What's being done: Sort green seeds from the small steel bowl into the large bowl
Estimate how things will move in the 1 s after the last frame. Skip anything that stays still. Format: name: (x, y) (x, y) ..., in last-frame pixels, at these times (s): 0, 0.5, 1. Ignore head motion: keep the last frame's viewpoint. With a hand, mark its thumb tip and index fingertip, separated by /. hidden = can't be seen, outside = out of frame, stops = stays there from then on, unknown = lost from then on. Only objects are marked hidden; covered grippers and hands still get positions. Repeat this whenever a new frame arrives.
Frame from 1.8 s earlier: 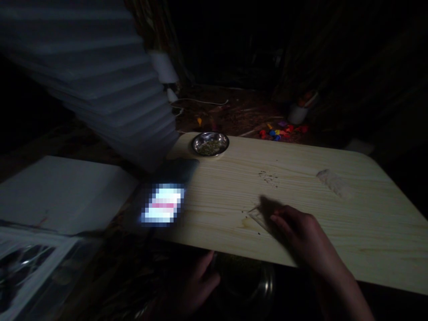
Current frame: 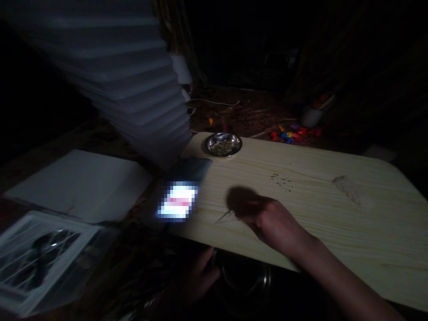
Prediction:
clear plastic scraper: (229, 215) (261, 220) (271, 231)
right hand: (247, 220)/(234, 226) (283, 229)/(267, 225) (285, 229)/(277, 223)

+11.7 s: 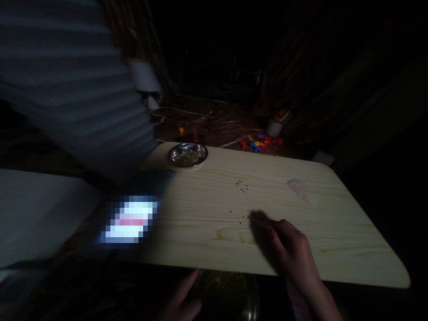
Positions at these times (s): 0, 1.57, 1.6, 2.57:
left hand: (190, 298)/(197, 269) (187, 298)/(194, 270) (186, 298)/(193, 270) (185, 298)/(187, 271)
right hand: (270, 231)/(263, 228) (242, 218)/(234, 215) (240, 219)/(232, 216) (226, 242)/(214, 231)

